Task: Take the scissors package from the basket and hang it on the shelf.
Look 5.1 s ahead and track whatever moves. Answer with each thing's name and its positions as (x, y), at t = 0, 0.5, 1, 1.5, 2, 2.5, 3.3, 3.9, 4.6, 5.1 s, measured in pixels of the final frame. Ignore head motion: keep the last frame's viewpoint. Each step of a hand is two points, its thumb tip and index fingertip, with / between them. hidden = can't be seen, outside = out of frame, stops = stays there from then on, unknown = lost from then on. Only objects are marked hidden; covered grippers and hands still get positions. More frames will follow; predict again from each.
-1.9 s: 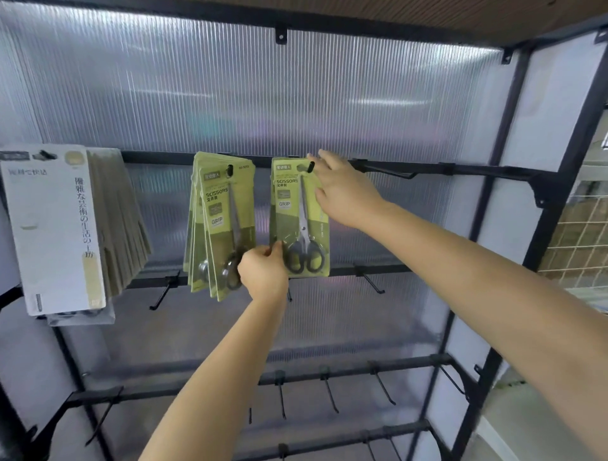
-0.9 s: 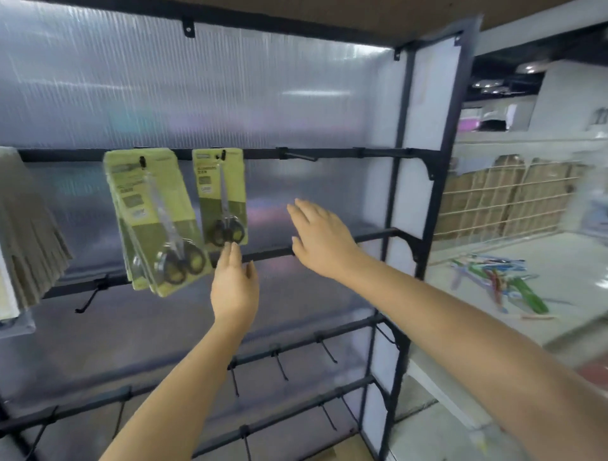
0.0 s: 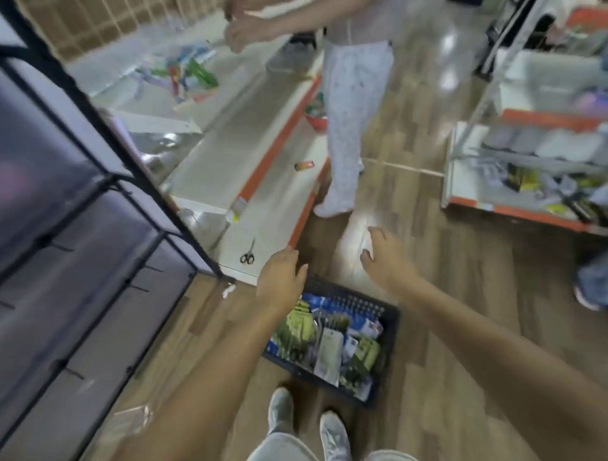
green scissors package: hidden (301, 333) (301, 333) (300, 334) (306, 338) (317, 330) (106, 135) outside hidden outside
green scissors package: hidden hidden hidden hidden (295, 332) (297, 325) (16, 167) outside hidden hidden
left hand: (304, 262)/(295, 247) (295, 313)/(291, 318) (290, 327)/(288, 327) (292, 329)/(293, 331) (297, 330)/(297, 332) (294, 316)/(296, 319) outside outside unknown
right hand: (365, 249)/(370, 230) (346, 312)/(354, 299) (311, 336)/(311, 332) (294, 335)/(307, 331) (312, 335)/(311, 336) (325, 321)/(321, 324) (104, 94)/(102, 107) outside unknown

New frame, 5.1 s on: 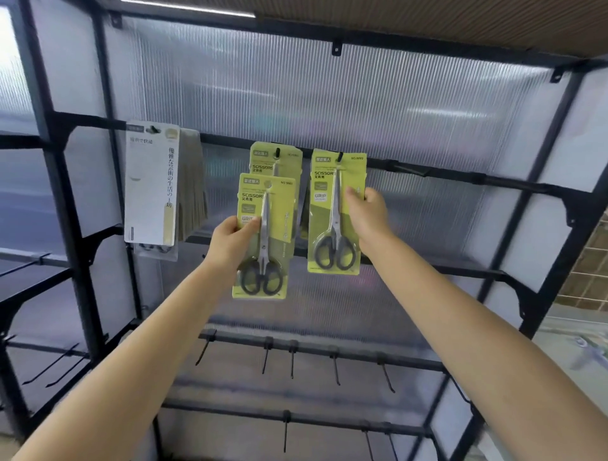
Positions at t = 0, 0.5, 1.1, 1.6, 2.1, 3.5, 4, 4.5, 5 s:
green scissors package: (336, 213) (330, 201) (329, 193) (329, 193) hidden hidden hidden hidden hidden
green scissors package: (264, 236) (266, 242) (287, 263) (339, 269) (330, 213) (327, 197) stops
left hand: (257, 216)/(259, 223) (259, 223)/(261, 230) (283, 242)/(285, 246) (330, 267)/(327, 274) (305, 237)/(302, 249) (305, 210)/(303, 221) (324, 239)/(317, 231) (487, 432)/(468, 394) outside
right hand: (349, 187)/(348, 198) (344, 181)/(345, 193) (340, 191)/(344, 187) (354, 213)/(353, 213) (350, 151)/(347, 151) (345, 179)/(348, 147) (364, 220)/(370, 186) outside/(550, 420) outside

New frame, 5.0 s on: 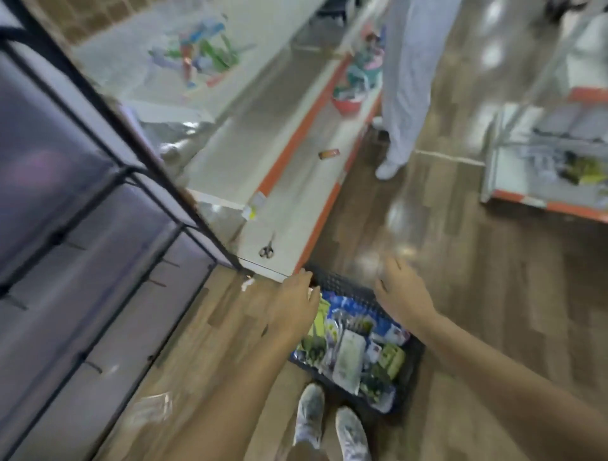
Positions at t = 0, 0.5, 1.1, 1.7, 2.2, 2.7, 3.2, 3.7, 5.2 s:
green scissors package: hidden (318, 320) (315, 330) (320, 330) (333, 331) (308, 276) outside outside hidden
green scissors package: hidden hidden (316, 310) (309, 320) (314, 325) (282, 280) outside outside hidden
left hand: (315, 282)/(309, 272) (309, 347)/(309, 344) (305, 325)/(306, 318) (306, 325)/(305, 321) (311, 321)/(309, 321) (279, 268)/(282, 270) outside outside unknown
right hand: (378, 277)/(380, 257) (359, 365)/(363, 354) (314, 330)/(323, 323) (326, 327)/(326, 330) (342, 323)/(344, 330) (312, 259)/(309, 266) outside outside unknown

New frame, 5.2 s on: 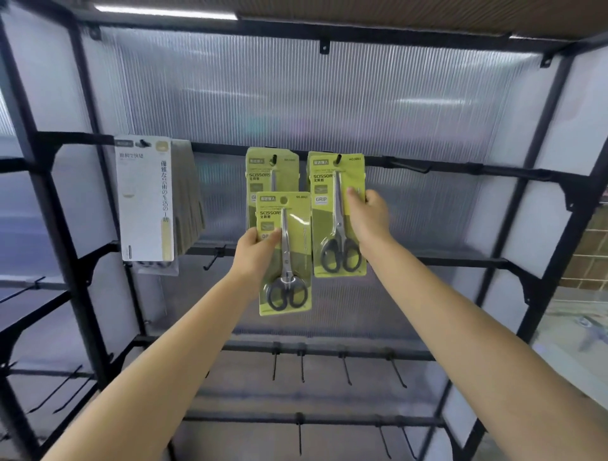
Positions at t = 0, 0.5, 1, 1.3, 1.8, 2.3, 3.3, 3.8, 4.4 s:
green scissors package: (337, 215) (329, 202) (330, 192) (330, 192) hidden hidden hidden hidden hidden
green scissors package: (284, 253) (273, 252) (299, 262) (336, 269) (336, 214) (334, 209) (327, 193) (334, 192) (327, 205)
left hand: (279, 228)/(279, 234) (267, 229)/(269, 232) (295, 239)/(297, 238) (331, 247)/(334, 249) (320, 241)/(318, 246) (312, 231)/(314, 234) (320, 218)/(292, 202) (335, 222)/(319, 210) (431, 375)/(416, 351)
right hand: (351, 187)/(350, 201) (343, 179)/(343, 191) (343, 189)/(346, 185) (356, 216)/(354, 216) (357, 155)/(353, 155) (353, 153)/(350, 155) (346, 183)/(346, 147) (356, 189)/(354, 163) (468, 400)/(470, 374)

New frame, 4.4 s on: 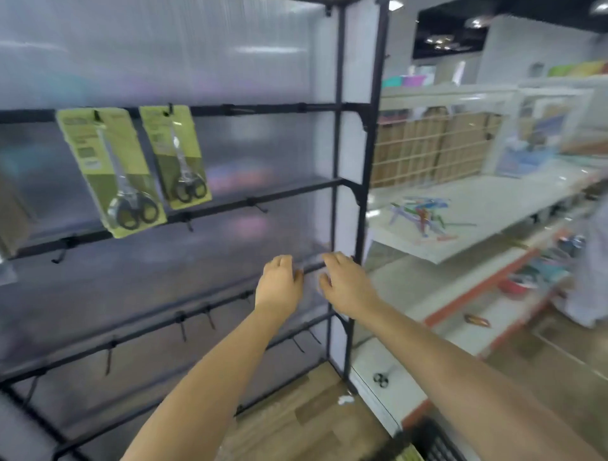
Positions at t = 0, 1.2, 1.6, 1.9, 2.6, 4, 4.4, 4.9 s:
green scissors package: hidden outside outside outside outside outside (468, 288) (452, 229)
green scissors package: hidden outside outside outside outside (431, 438) (415, 285) (318, 251)
left hand: (298, 266)/(287, 256) outside outside outside outside (411, 439)/(410, 447) (389, 280)/(391, 289) (284, 238)/(284, 257)
right hand: (323, 270)/(322, 255) outside outside outside outside outside (450, 272)/(446, 275) (387, 187)/(377, 193)

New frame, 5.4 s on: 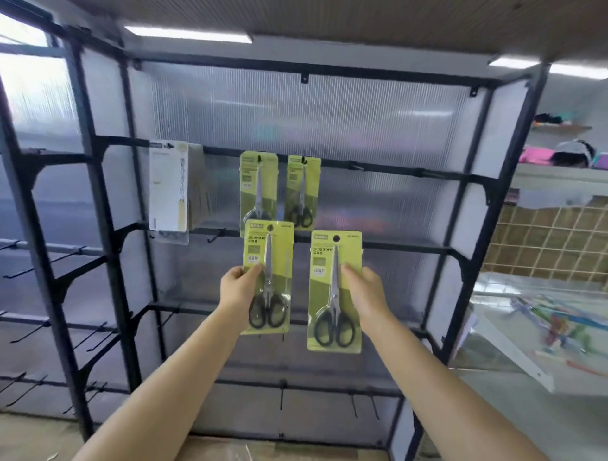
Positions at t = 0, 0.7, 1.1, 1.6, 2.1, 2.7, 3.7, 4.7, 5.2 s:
green scissors package: (335, 291) (294, 195) (292, 192) (294, 184) (282, 172) (282, 172) hidden hidden hidden
green scissors package: (267, 277) (260, 220) (262, 214) (270, 210) (272, 214) (287, 219) (296, 197) (298, 190) (304, 193)
left hand: (261, 263)/(257, 277) (257, 210)/(252, 219) (259, 206)/(253, 216) (265, 202)/(261, 210) (269, 205)/(264, 214) (285, 208)/(279, 217) (285, 214)/(285, 221) (292, 213)/(290, 216) (374, 272)/(369, 268)
right hand: (343, 261)/(343, 265) (315, 178)/(315, 189) (313, 180)/(312, 189) (316, 176)/(319, 188) (311, 167)/(312, 177) (310, 182)/(317, 177) (313, 161)/(317, 160) (323, 180)/(328, 165) (426, 262)/(435, 251)

